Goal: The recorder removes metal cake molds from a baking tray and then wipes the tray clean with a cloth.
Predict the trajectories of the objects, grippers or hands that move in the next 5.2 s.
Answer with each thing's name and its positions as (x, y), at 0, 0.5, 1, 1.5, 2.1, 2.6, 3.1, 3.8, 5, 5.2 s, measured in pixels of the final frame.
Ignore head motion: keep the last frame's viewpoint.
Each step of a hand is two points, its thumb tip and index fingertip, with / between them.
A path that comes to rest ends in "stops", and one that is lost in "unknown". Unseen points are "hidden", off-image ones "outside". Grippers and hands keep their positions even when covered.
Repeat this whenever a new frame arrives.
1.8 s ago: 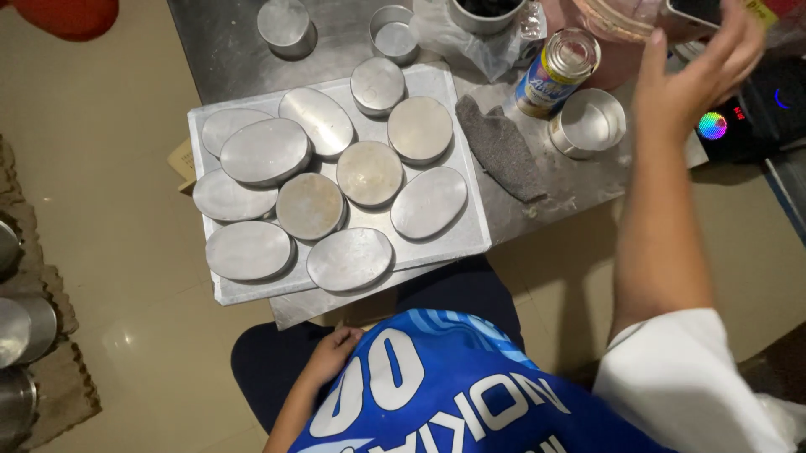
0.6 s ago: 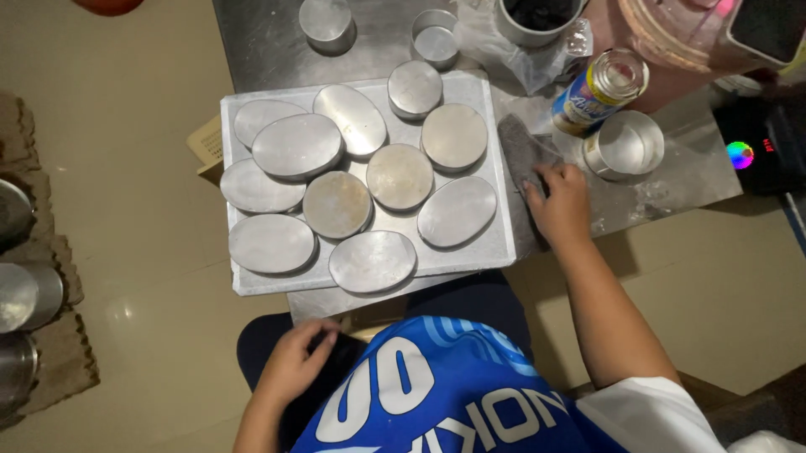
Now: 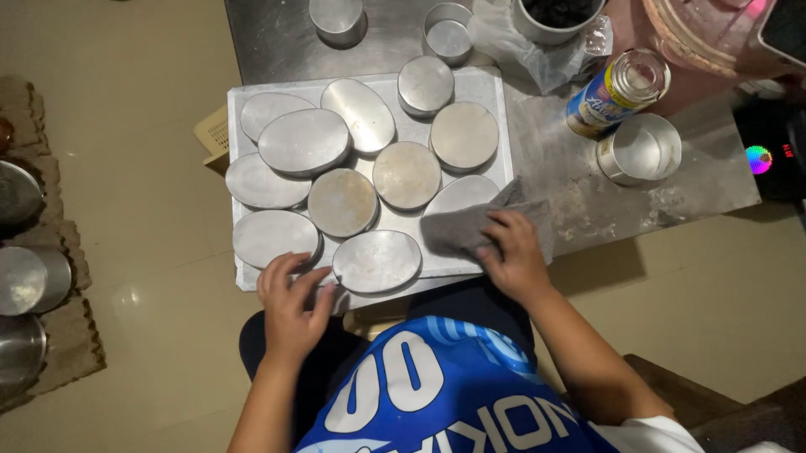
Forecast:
gray cloth: (485, 226) (482, 232) (480, 236) (480, 230) (479, 232) (474, 234) (478, 235) (471, 236) (474, 228) (475, 227)
small round metal mold: (450, 31) (450, 31) (441, 33) (427, 98) (419, 129) stops
medium round metal mold: (336, 15) (336, 15) (336, 15) (336, 15) (341, 14) outside (361, 116) (355, 124) stops
left hand: (325, 284)/(320, 270) (422, 120)/(422, 97) (441, 56)/(449, 57) (419, 134)/(422, 135) (357, 44)/outside (367, 19)/outside (372, 136)/(364, 68) (279, 231)/(265, 213) (338, 277)/(319, 250) (338, 277)/(318, 249)
right hand: (483, 247)/(490, 229) (473, 257)/(478, 233) (475, 264)/(478, 235) (479, 263)/(482, 234) (490, 250)/(499, 225) (489, 252)/(495, 229) (489, 252)/(494, 229) (504, 224)/(503, 214) outside (333, 18)/outside

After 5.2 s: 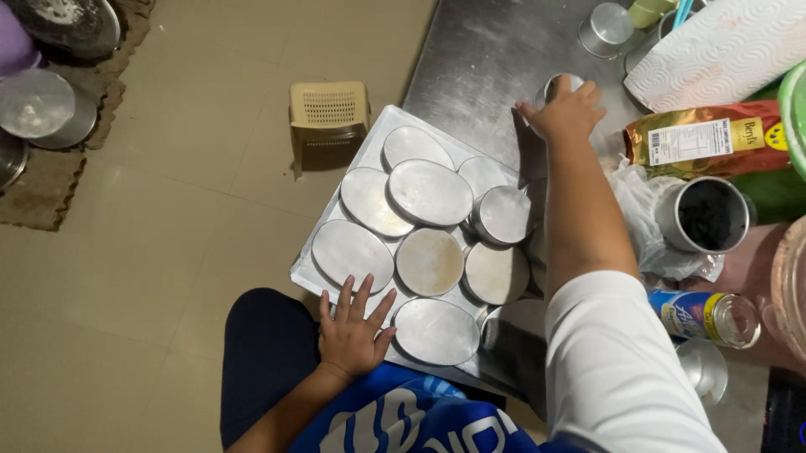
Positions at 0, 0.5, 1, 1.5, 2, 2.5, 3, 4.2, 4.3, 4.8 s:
rectangular metal baking tray: (432, 249) (432, 249) (432, 249) (432, 249) (432, 249) (432, 249) (432, 249) (432, 249) (432, 249) (445, 227)
small round metal mold: (563, 92) (566, 90) (565, 225) (561, 223) (557, 234) (548, 251) (647, 323) (650, 297) stops
left hand: (393, 324)/(394, 290) (394, 320)/(394, 286) (394, 320)/(394, 286) (394, 320)/(390, 283) (394, 320)/(388, 282) (394, 318)/(391, 294) (391, 319)/(389, 294) (390, 321)/(388, 299) (389, 326)/(388, 300) (297, 222)/(302, 217)
right hand: (519, 104)/(562, 72) (549, 111)/(573, 71) (538, 245)/(566, 204) (534, 245)/(569, 206) (533, 253)/(573, 221) (534, 269)/(577, 238) (635, 323)/(685, 315) (529, 308)/(558, 287) (486, 352)/(536, 302) (500, 369)/(514, 330)

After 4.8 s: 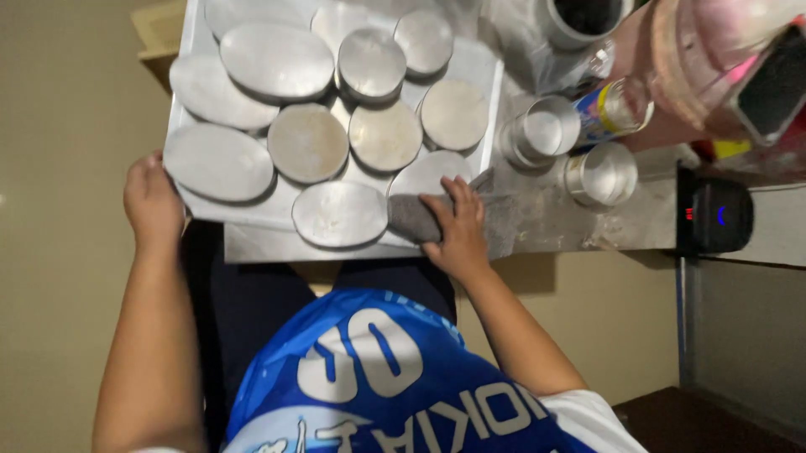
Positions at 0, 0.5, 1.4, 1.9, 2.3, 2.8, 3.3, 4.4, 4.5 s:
gray cloth: (447, 219) (452, 220) (462, 192) stops
rectangular metal baking tray: (335, 121) (336, 127) (323, 136) (332, 161) (335, 168) (341, 151) (340, 155) (338, 125) (338, 127)
small round metal mold: hidden hidden hidden hidden hidden outside outside (545, 124) (538, 129)
left hand: (152, 161)/(160, 155) (164, 175)/(175, 171) (169, 179)/(191, 183) (189, 209)/(204, 213) (188, 212)/(205, 218) (191, 197)/(207, 201) (189, 199)/(205, 201) (176, 161)/(194, 163) (175, 163)/(193, 164)
right hand: (425, 241)/(423, 197) (431, 239)/(430, 198) (443, 106)/(449, 48) outside outside outside outside (511, 153)/(563, 91) (508, 153)/(562, 93)

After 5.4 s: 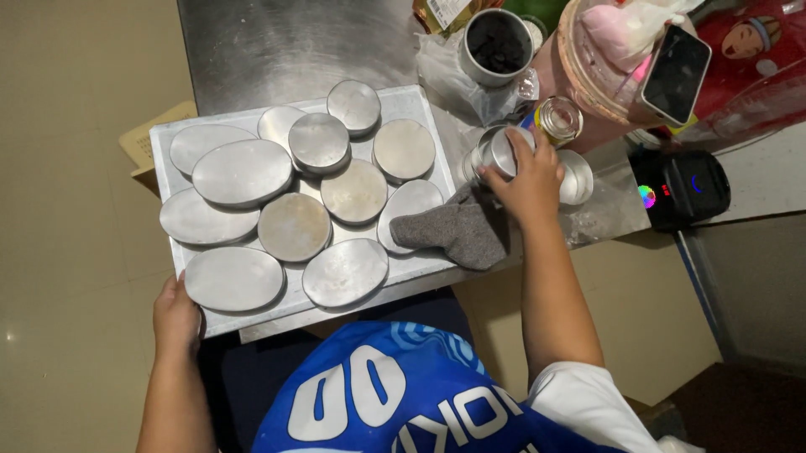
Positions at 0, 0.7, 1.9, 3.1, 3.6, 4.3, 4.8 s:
rectangular metal baking tray: (309, 208) (307, 202) (313, 205) (311, 204) (312, 203) (294, 193) (304, 196)
left hand: (184, 272)/(198, 270) (183, 271)/(197, 266) (186, 270)/(202, 267) (188, 270)/(205, 266) (177, 272)/(195, 269) (140, 255)/(160, 254) (170, 263)/(188, 279)
right hand: (482, 168)/(513, 126) (486, 165)/(514, 128) (535, 118)/(531, 128) (533, 140)/(547, 129) (435, 257)/(450, 215) (470, 256)/(460, 221) (465, 258)/(451, 229)

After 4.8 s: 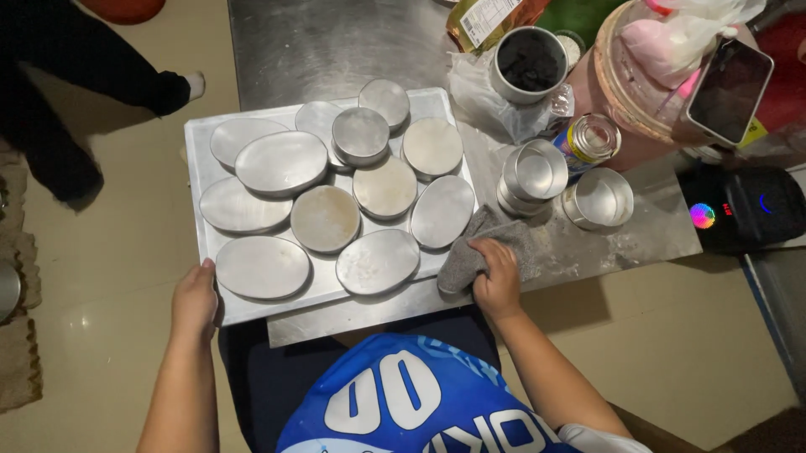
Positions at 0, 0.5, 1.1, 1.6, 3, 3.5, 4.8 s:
gray cloth: (481, 255) (439, 247) stops
rectangular metal baking tray: (332, 204) (324, 212) (281, 210) stops
medium round metal mold: (360, 135) (360, 135) (360, 135) (360, 135) (337, 214) (311, 244) (301, 267)
round silver metal mold: (383, 103) (383, 103) (383, 103) (383, 103) (383, 103) (383, 103) (547, 150)
brown-stained round metal mold: (325, 219) (325, 219) (325, 219) (325, 219) (306, 232) (312, 246) (300, 268)
left hand: (207, 263)/(221, 278) (190, 283)/(181, 273) (313, 304)/(259, 253) (313, 297)/(272, 254) (327, 266)/(272, 211) (302, 259)/(274, 226) (277, 278)/(269, 248)
right hand: (487, 272)/(473, 242) (407, 300)/(402, 239) (355, 315)/(348, 245) (310, 264)/(312, 199) (339, 192)/(333, 181) (335, 200)/(332, 161) (596, 160)/(532, 147)

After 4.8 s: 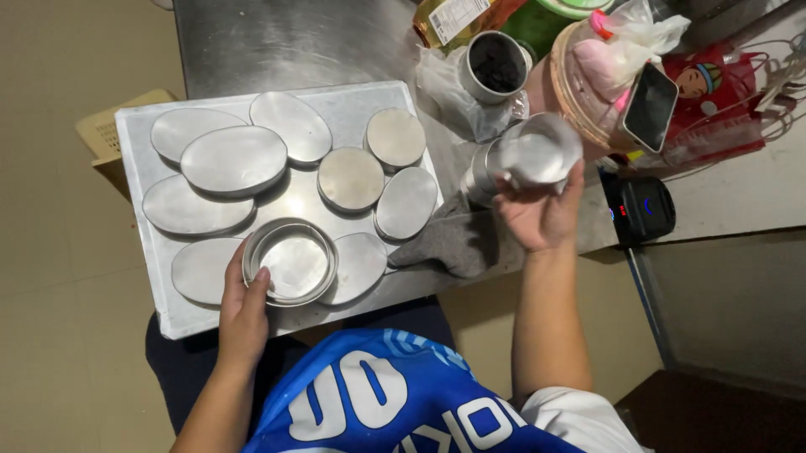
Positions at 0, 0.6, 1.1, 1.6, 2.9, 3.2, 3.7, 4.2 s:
medium round metal mold: (292, 262) (343, 260) (336, 264) (310, 271) (313, 277) (308, 281) (329, 281) (341, 271)
round silver metal mold: (538, 154) (400, 248) (356, 264) (327, 269) (421, 208) (408, 211) stops
brown-stained round metal mold: (290, 263) (340, 259) (333, 265) (307, 272) (313, 278) (307, 282) (329, 281) (336, 271)
beige-bottomed round metal mold: (395, 137) (395, 137) (395, 137) (407, 117) (413, 211) (402, 212) stops
beige-bottomed round metal mold: (350, 179) (350, 179) (350, 179) (350, 179) (350, 179) (350, 179) (367, 161) (394, 268)
left hand: (266, 273)/(253, 241) (328, 274)/(307, 231) (325, 279)/(306, 240) (296, 286)/(278, 251) (297, 290)/(277, 251) (292, 293)/(272, 257) (321, 291)/(300, 253) (362, 301)/(326, 234)
right hand: (582, 166)/(523, 150) (422, 223)/(408, 226) (385, 209)/(385, 185) (400, 164)/(421, 93) (443, 194)/(443, 179) (377, 203)/(391, 153) (374, 203)/(377, 123) (436, 215)/(394, 222)

